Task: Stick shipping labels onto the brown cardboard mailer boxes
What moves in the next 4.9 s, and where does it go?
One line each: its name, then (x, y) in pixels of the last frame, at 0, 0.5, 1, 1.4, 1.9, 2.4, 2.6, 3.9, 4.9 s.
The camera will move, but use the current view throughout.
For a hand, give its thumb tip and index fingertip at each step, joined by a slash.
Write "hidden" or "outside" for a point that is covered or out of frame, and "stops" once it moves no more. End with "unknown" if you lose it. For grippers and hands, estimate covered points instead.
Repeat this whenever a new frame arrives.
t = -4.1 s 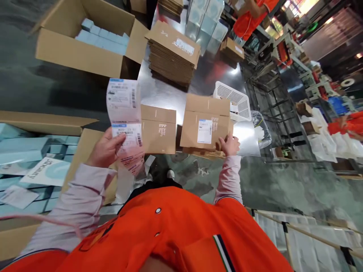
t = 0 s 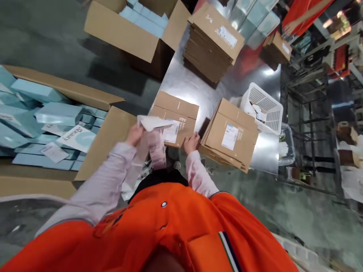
strip of shipping labels: (154, 136) (141, 123) (172, 151) (161, 155) (159, 154) (159, 149) (160, 148) hidden (161, 151)
flat brown cardboard mailer box: (175, 119) (201, 128) (231, 137) (231, 137) (231, 137) (231, 137) (231, 137) (231, 137) hidden
flat brown cardboard mailer box: hidden (170, 120) (170, 120) (170, 120) (170, 120) (170, 120) (170, 120) (186, 107) (233, 135)
white shipping label: (170, 132) (197, 139) (228, 146) (228, 146) (228, 146) (228, 146) (228, 146) (228, 146) hidden
white shipping label: hidden hidden hidden hidden hidden hidden (164, 137) (178, 122) (230, 139)
left hand: (149, 124)/(148, 127) (131, 106)/(139, 114) (173, 146)/(169, 146) (164, 144)/(162, 147) (162, 141)/(154, 145) (163, 140)/(160, 143) (168, 148)/(167, 144) unknown

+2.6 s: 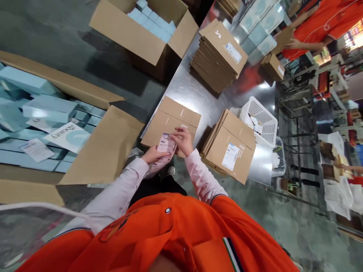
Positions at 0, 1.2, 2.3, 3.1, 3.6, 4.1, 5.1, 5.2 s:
strip of shipping labels: (162, 153) hidden (163, 157) (155, 134) (158, 135) (164, 137) (152, 159) (146, 172)
flat brown cardboard mailer box: (172, 125) (193, 115) (235, 146) (235, 146) (235, 146) hidden hidden hidden
flat brown cardboard mailer box: hidden hidden (176, 127) (176, 127) (178, 130) (204, 138) (241, 150) (241, 150)
white shipping label: (166, 142) (182, 128) (232, 150) (232, 150) (232, 150) hidden hidden hidden
white shipping label: hidden hidden hidden (167, 135) (167, 129) (191, 137) (236, 152) (236, 152)
right hand: (170, 135)/(170, 134) (210, 150)/(216, 141) (166, 141)/(167, 142) (169, 141)/(171, 131) (182, 141)/(189, 137) unknown

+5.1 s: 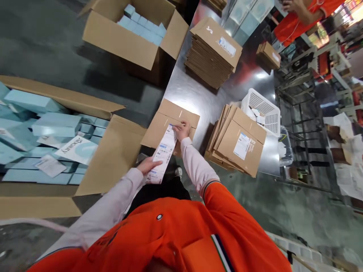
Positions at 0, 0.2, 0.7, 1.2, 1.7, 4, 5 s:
strip of shipping labels: (160, 162) (155, 175) (161, 169) (167, 162) (174, 153) (177, 157) (163, 162)
flat brown cardboard mailer box: (171, 127) (171, 127) (175, 128) (225, 111) (246, 143) hidden hidden
white shipping label: (170, 137) (170, 137) (171, 135) (223, 127) (244, 150) hidden hidden
white shipping label: hidden hidden hidden hidden (179, 141) (243, 146) (243, 146)
left hand: (167, 162)/(164, 160) (157, 169)/(156, 171) unknown
right hand: (174, 127)/(177, 125) (168, 128)/(174, 118) (179, 150)/(181, 145) (244, 149)/(250, 140) (171, 153)/(170, 150) (177, 170)/(188, 145) (167, 151)/(168, 151)

